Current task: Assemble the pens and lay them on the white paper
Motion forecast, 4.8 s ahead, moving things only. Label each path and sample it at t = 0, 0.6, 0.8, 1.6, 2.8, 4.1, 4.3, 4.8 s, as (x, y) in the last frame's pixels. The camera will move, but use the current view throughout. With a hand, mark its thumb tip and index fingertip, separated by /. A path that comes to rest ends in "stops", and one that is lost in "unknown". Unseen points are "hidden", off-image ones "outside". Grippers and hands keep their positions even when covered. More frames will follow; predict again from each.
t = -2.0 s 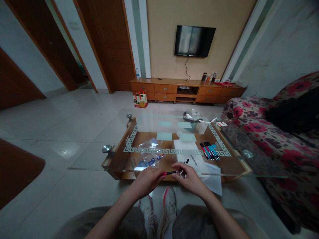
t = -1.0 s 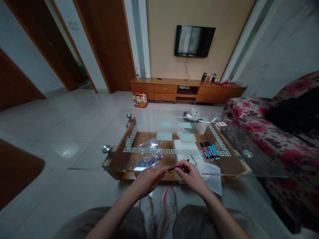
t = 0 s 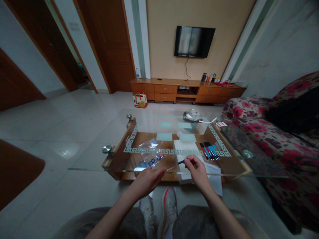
black pen grip section: (181, 162) (191, 160) stops
right hand: (186, 159)/(187, 162) (194, 161)/(192, 158) (193, 162)/(191, 158) (193, 163)/(190, 159) (173, 174)/(168, 168) (176, 171)/(171, 165) (178, 169)/(174, 163) (186, 162)/(184, 159)

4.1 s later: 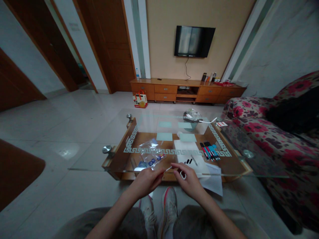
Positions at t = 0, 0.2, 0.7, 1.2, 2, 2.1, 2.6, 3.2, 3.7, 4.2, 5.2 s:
white-ended pen refill: (168, 169) (169, 169) (169, 169) (170, 170) (169, 170) (169, 170) (169, 169) (172, 172) (175, 165) (180, 163) (179, 164)
right hand: (176, 171)/(171, 165) (178, 169)/(173, 163) (186, 162)/(184, 159) (187, 161)/(185, 156) (184, 163)/(182, 159) (184, 163)/(182, 160) (184, 161)/(182, 157) (176, 172)/(176, 171) (191, 161)/(190, 163) (195, 166)/(194, 166) (201, 156)/(199, 154)

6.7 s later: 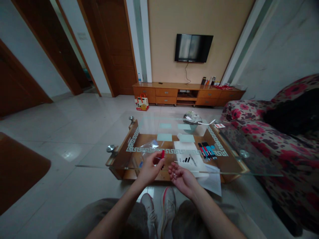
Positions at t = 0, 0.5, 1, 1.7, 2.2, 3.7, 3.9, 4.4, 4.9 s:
red pen barrel: (162, 157) (172, 149) (171, 150) (170, 154) (171, 154) (171, 153) (170, 154) (171, 151) (183, 159)
left hand: (165, 159)/(166, 155) (177, 150)/(173, 143) (171, 151)/(172, 146) (171, 152)/(171, 152) (168, 152)/(169, 149) (172, 156)/(171, 150) (171, 156)/(170, 151) (172, 155)/(172, 147) (185, 164)/(185, 163)
right hand: (175, 175)/(173, 164) (199, 145)/(204, 143) (194, 155)/(195, 152) (193, 157)/(192, 155) (197, 154)/(194, 153) (194, 157)/(192, 156) (193, 157)/(192, 156) (196, 155)/(195, 154) (196, 156)/(195, 154)

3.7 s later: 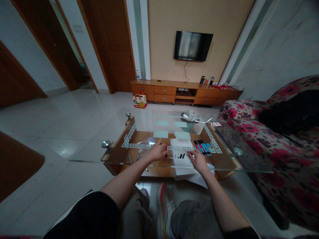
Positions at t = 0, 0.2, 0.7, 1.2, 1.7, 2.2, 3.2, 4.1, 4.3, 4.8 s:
red pen barrel: (166, 150) (166, 150) (167, 147) (178, 155) (179, 158) (179, 159) (170, 147) (174, 157) (174, 156) (173, 154)
left hand: (167, 152)/(167, 147) (167, 153)/(166, 148) (167, 151)/(168, 144) (180, 160)/(180, 159) (179, 163)/(181, 162) (180, 164)/(180, 163) (173, 148)/(173, 147) (176, 160)/(177, 158) (177, 160)/(178, 158) (176, 157)/(178, 155)
right hand: (189, 154)/(187, 153) (189, 154)/(187, 153) (191, 152)/(191, 151) (191, 152)/(190, 151) (188, 154)/(186, 151) (185, 156)/(183, 154) (188, 160)/(187, 159) (190, 157)/(188, 158) (190, 156)/(189, 157) (189, 154)/(189, 156)

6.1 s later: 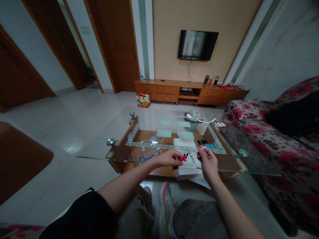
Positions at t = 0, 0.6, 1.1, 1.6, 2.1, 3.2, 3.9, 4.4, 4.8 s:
red pen barrel: (181, 160) (182, 161) (182, 161) (181, 163) (181, 164) (172, 157) stops
thin pen refill: (195, 152) (195, 152) (189, 156) (186, 157) (184, 155) hidden hidden hidden hidden
left hand: (185, 166)/(186, 164) (185, 167)/(187, 165) (185, 167)/(187, 165) (185, 169)/(184, 166) (186, 166)/(188, 158) (177, 147)/(177, 151) (177, 149)/(176, 153) stops
right hand: (201, 150)/(200, 148) (198, 151)/(198, 149) (191, 153)/(190, 157) (188, 156)/(187, 160) (185, 158)/(183, 159) (188, 158)/(189, 150) (182, 158)/(177, 153) (182, 159)/(177, 154) (182, 159)/(179, 157)

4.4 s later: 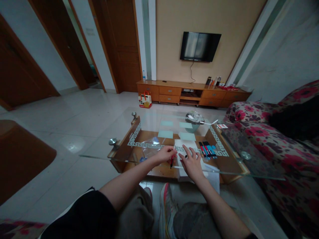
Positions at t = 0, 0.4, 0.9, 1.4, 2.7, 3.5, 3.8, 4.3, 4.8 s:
red pen barrel: (172, 160) (173, 160) (173, 165) (173, 169) (173, 169) (173, 169) (174, 166) stops
small metal pen spring: (181, 158) (181, 158) (191, 152) (187, 154) (183, 158) hidden hidden hidden hidden
left hand: (179, 150)/(177, 155) (180, 151)/(178, 155) (182, 157)/(179, 160) (185, 165)/(181, 169) (184, 165)/(181, 165) (183, 169)/(185, 157) (183, 163)/(183, 155) (182, 162)/(181, 157) (182, 163)/(181, 159)
right hand: (183, 160)/(178, 155) (183, 160)/(180, 158) (192, 152)/(193, 153) (189, 155)/(188, 152) (185, 158)/(185, 153) (183, 159)/(185, 151) (192, 154)/(194, 149) (191, 157)/(189, 153) (191, 158)/(190, 156)

